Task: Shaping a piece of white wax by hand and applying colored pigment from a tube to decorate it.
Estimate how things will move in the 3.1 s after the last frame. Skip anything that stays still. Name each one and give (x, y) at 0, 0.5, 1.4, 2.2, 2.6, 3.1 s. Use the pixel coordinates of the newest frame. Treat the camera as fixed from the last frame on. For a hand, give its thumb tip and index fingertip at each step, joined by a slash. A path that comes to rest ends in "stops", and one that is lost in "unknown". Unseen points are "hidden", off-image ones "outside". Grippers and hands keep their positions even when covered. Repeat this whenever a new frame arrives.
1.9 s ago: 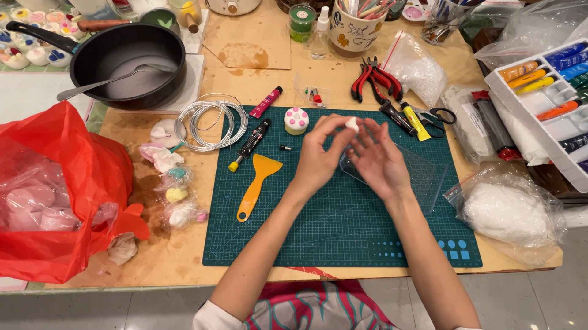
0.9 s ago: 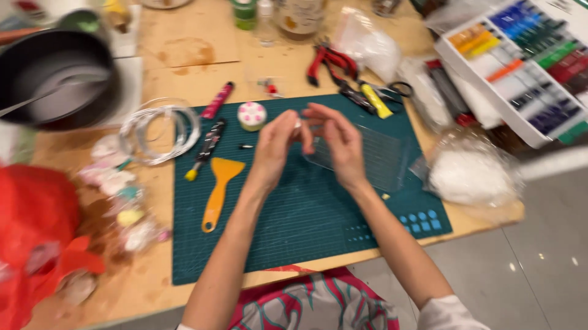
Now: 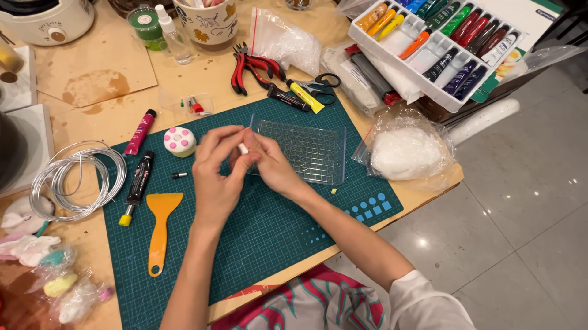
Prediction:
small piece of white wax: (243, 148) (214, 156) (222, 144) (244, 142) (281, 113) (265, 112)
left hand: (253, 155)/(236, 133) (202, 138)/(217, 161) (203, 133)/(224, 163) (222, 135)/(244, 147) (269, 114)/(273, 109) (506, 50)/(514, 34)
right hand: (252, 133)/(237, 150) (258, 128)/(238, 156) (238, 149)/(227, 127) (244, 147)/(232, 130) (291, 109)/(277, 115) (277, 105)/(255, 99)

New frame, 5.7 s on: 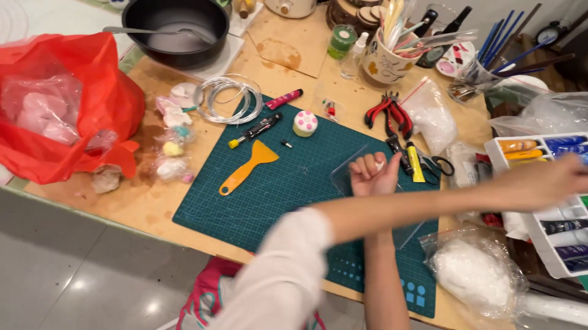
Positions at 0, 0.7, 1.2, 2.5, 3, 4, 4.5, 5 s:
small piece of white wax: (379, 165) hidden hidden hidden hidden (363, 159) (367, 160) (362, 158)
reddish-brown paint tube: hidden (365, 166) (362, 167) (349, 156) (340, 156) (339, 150) (332, 149) (314, 121)
left hand: (512, 181)/(507, 175) (367, 173)/(360, 166) (366, 179)/(362, 190) (359, 167)/(347, 157) (347, 171)/(339, 156) (334, 159)/(329, 167) (335, 161)/(330, 162) (318, 117)/(326, 140)
right hand: (399, 151)/(379, 159) (384, 156)/(368, 173) (374, 158)/(366, 180) (371, 143)/(366, 160) (362, 148)/(362, 158) (348, 155)/(349, 154) (350, 156)/(353, 154) (325, 178)/(327, 171)

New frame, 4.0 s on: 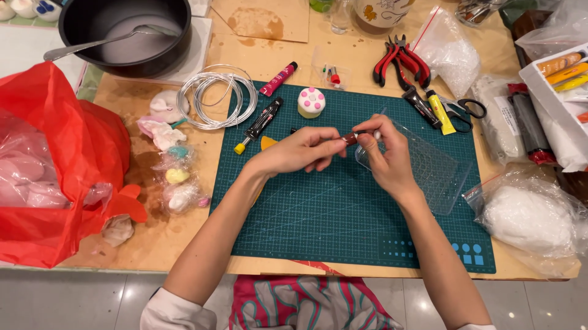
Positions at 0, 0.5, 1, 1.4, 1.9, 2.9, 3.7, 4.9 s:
small piece of white wax: (377, 135) (381, 134) (374, 133) (369, 132) (355, 136) (361, 121) (349, 125) (348, 127)
reddish-brown paint tube: (349, 138) (342, 138) (314, 111) (313, 101) (332, 129) stops
left hand: (342, 144)/(337, 153) (344, 147)/(338, 146) (311, 97)/(327, 122) (326, 112)/(329, 112) (354, 142)/(355, 145) (339, 130)/(337, 124) (330, 134)/(328, 126) (328, 134)/(325, 127)
right hand: (358, 134)/(358, 131) (360, 134)/(362, 130) (335, 166)/(337, 158) (362, 136)/(365, 98) (361, 146)/(351, 111) (374, 122)/(358, 118) (358, 128)/(348, 117) (355, 130)/(347, 119)

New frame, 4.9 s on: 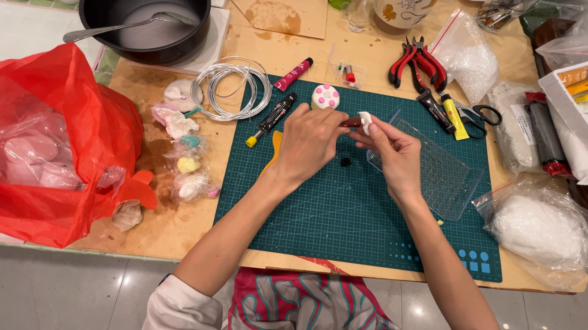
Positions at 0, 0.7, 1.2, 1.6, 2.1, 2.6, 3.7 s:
reddish-brown paint tube: (350, 122) (349, 122) (350, 122) (350, 122) (350, 120) (334, 103) (342, 122)
left hand: (345, 128)/(343, 121) (344, 128)/(342, 119) (344, 127)/(343, 119) (345, 126)/(343, 121) (347, 124)/(344, 118) (343, 112)/(342, 102) (355, 125)/(353, 114)

